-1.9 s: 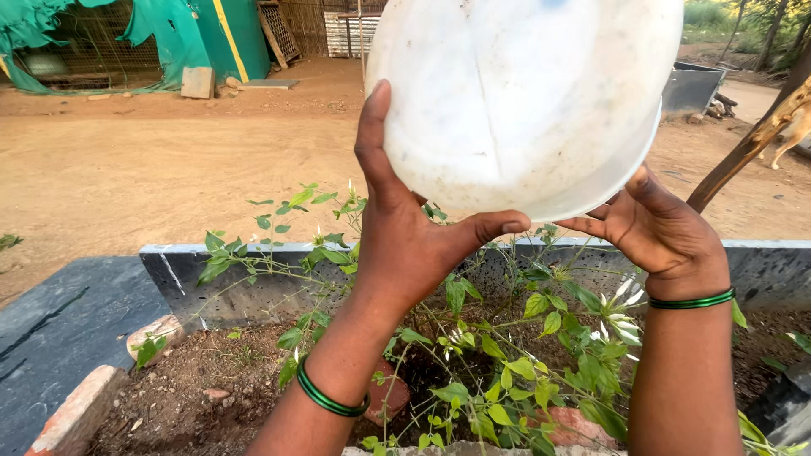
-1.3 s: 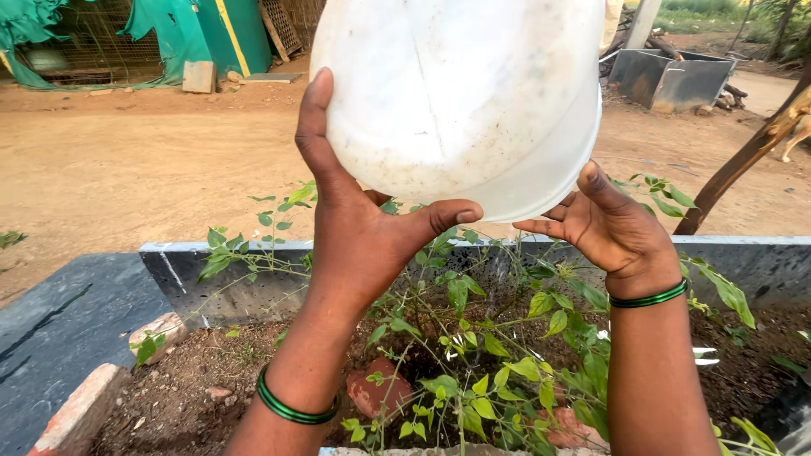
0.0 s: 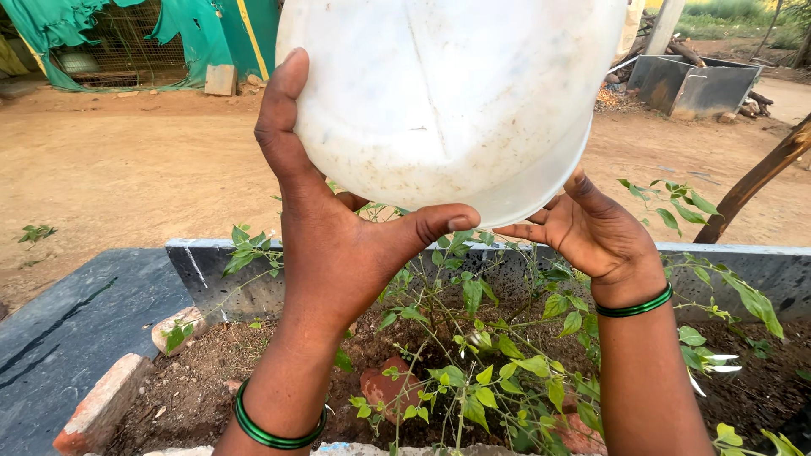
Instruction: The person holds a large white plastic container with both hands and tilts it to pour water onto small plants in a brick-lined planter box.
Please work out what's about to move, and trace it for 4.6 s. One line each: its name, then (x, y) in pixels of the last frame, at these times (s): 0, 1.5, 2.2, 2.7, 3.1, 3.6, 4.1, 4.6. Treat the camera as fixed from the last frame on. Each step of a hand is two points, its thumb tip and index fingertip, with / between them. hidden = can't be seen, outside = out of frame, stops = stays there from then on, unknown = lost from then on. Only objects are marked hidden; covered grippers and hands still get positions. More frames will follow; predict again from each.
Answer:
large white plastic container: (446, 99) (444, 100) (469, 97) (465, 82) (425, 96) (416, 137) (419, 129) (396, 104)
left hand: (474, 230)/(301, 83) (465, 233)/(305, 86) (423, 228)/(262, 64) (417, 216)/(270, 124) (434, 223)/(259, 138) (165, 179)/(124, 37) (401, 299)/(352, 164) (314, 229)/(207, 133)
right hand: (577, 173)/(530, 144) (575, 165)/(529, 142) (602, 168)/(564, 128) (629, 156)/(589, 113) (611, 163)/(596, 111) (586, 180)/(563, 151) (610, 199)/(567, 140) (619, 180)/(562, 97)

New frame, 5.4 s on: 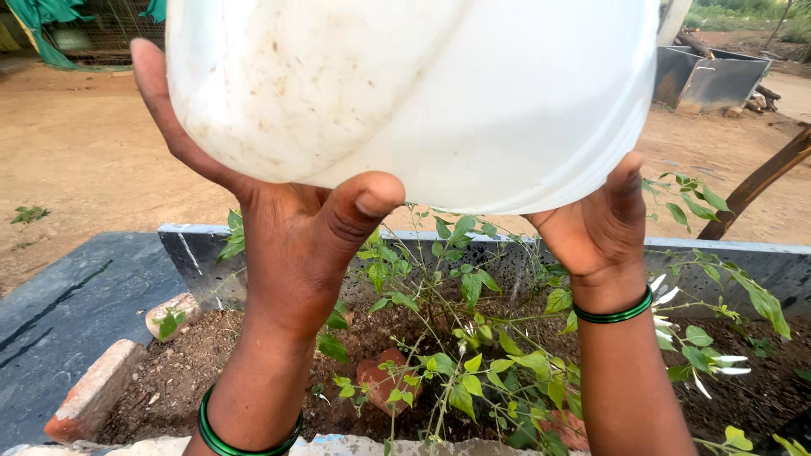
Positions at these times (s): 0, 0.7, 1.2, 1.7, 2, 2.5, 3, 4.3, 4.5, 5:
large white plastic container: (412, 89) (387, 85) (380, 89) (401, 91) (415, 88) (491, 79) (554, 68) (661, 80) (674, 83) (648, 87)
left hand: (371, 227)/(150, 114) (371, 216)/(118, 108) (373, 203)/(129, 109) (391, 206)/(150, 108) (413, 209)/(191, 116) (450, 208)/(266, 109) (466, 162)/(324, 63) (596, 158)/(509, 80) (605, 161)/(513, 75) (570, 162)/(470, 80)
right hand: (636, 167)/(560, 96) (599, 159)/(527, 100) (573, 164)/(501, 114) (592, 163)/(512, 113) (607, 159)/(524, 105) (671, 162)/(574, 102) (712, 161)/(606, 103) outside/(693, 114) outside/(709, 109) outside/(698, 102)

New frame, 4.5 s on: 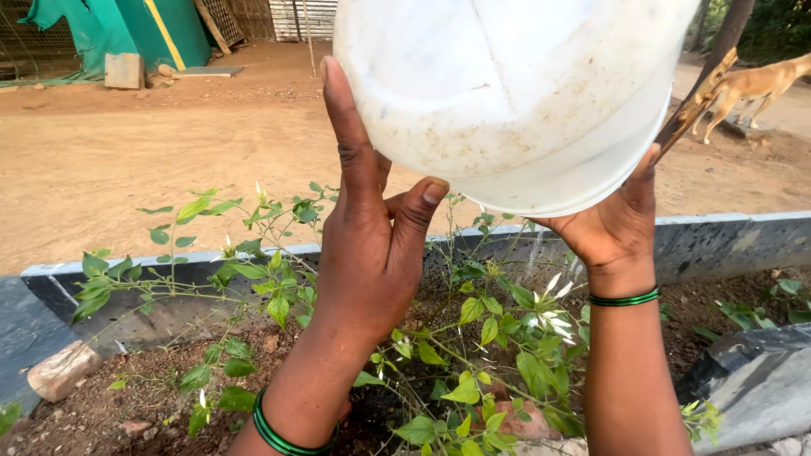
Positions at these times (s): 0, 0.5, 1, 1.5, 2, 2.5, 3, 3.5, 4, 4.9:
large white plastic container: (509, 89) (480, 93) (410, 88) (328, 87) (275, 96) (197, 109) (126, 120) (6, 143) outside outside
left hand: (440, 170)/(321, 84) (400, 174)/(252, 91) (326, 169)/(159, 97) (211, 173)/outside (167, 198)/outside (173, 229)/outside (91, 252)/outside outside unknown
right hand: (657, 158)/(566, 111) (642, 156)/(552, 105) (595, 147)/(509, 97) (527, 148)/(453, 98) (479, 150)/(415, 100) (421, 163)/(360, 113) (374, 167)/(325, 108) (299, 176)/(266, 117) (51, 204)/(56, 126) outside

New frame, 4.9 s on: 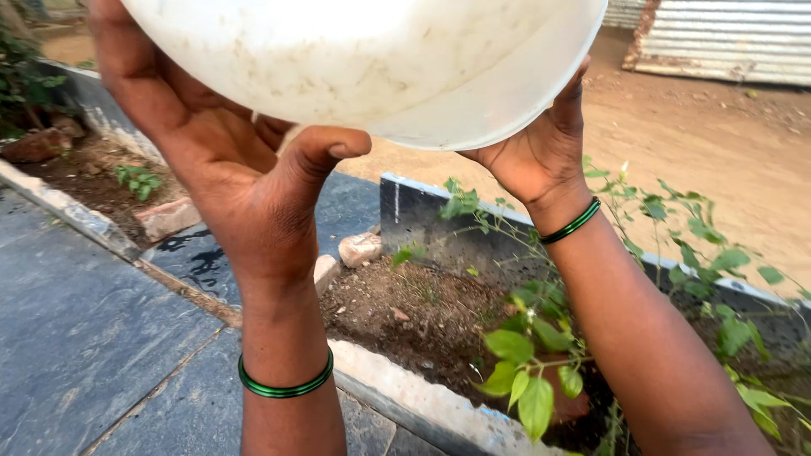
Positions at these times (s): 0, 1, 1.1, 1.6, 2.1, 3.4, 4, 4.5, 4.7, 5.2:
large white plastic container: (374, 53) (771, 112) (802, 113) outside outside outside outside outside outside outside
left hand: (357, 162)/(159, 51) (655, 186)/(492, 20) (691, 186)/(527, 20) (757, 222)/(597, 52) (789, 222)/(616, 68) (780, 236)/(635, 85) (776, 219)/(570, 46) (723, 232)/(537, 74) (761, 234)/(556, 76) (763, 171)/(541, 49)
right hand: (582, 74)/(484, 29) outside/(773, 91) outside outside outside outside outside outside outside outside

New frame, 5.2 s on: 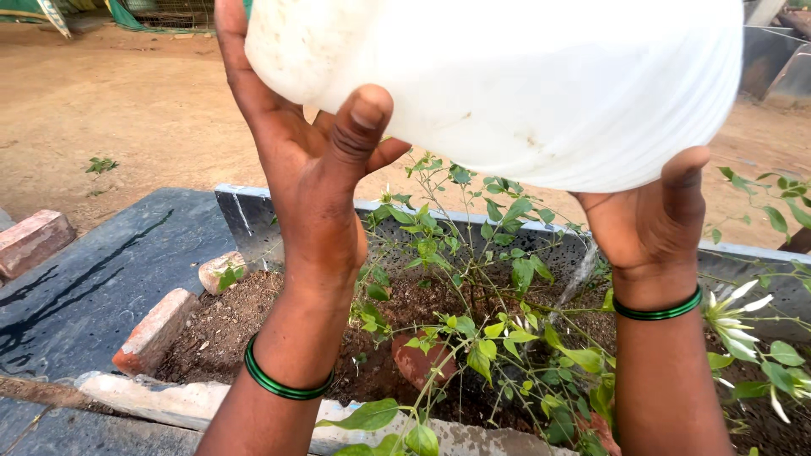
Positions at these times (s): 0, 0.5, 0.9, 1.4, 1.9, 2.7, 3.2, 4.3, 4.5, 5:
large white plastic container: (497, 73) (482, 84) (490, 70) (447, 53) (467, 53) (494, 77) (453, 86) (542, 97) (544, 85) (453, 89)
left hand: (373, 120)/(221, 22) (326, 167)/(186, 35) (308, 186)/(225, 58) (258, 147)/(303, 76) (265, 151)/(327, 74) (194, 73)/(297, 13) (202, 99)/(257, 108) (330, 145)/(374, 108) (331, 145)/(351, 113) (273, 144)/(275, 148)
right hand: (695, 164)/(639, 69) (680, 167)/(625, 81) (677, 163)/(673, 56) (640, 151)/(692, 45) (632, 150)/(702, 47) (710, 153)/(658, 68) (632, 167)/(617, 82) (698, 174)/(679, 87) (676, 180)/(706, 87) (641, 150)/(656, 45)

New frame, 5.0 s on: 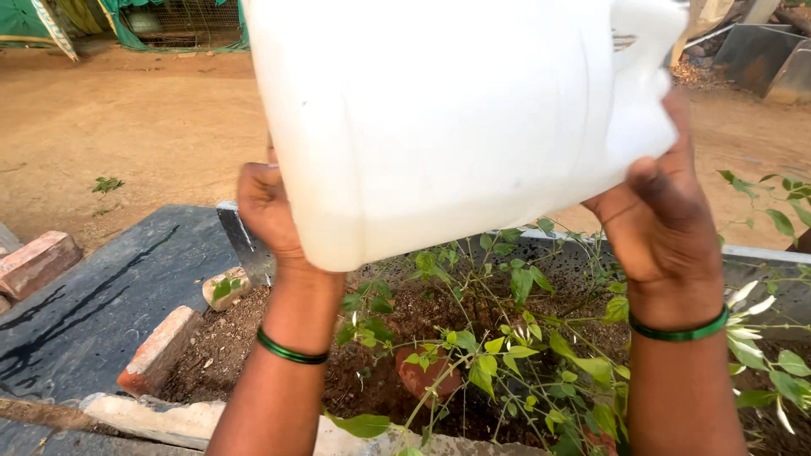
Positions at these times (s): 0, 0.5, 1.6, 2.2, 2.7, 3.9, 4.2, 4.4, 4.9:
large white plastic container: (454, 114) (520, 175) (564, 144) (430, 57) (354, 3) (315, 65) (286, 66) (297, 84) (403, 133)
left hand: (281, 169)/(283, 173) (281, 151)/(330, 161) (323, 151)/(385, 115) (258, 121)/(330, 67) (269, 137)/(269, 83) (223, 165)/(265, 123) (233, 170)/(262, 130) (206, 163)/(228, 123) (204, 158)/(225, 113)
right hand: (636, 171)/(644, 68) (674, 177)/(650, 121) (768, 112)/(751, 60) (508, 122)/(524, 83) (453, 29)/(483, 0) unknown

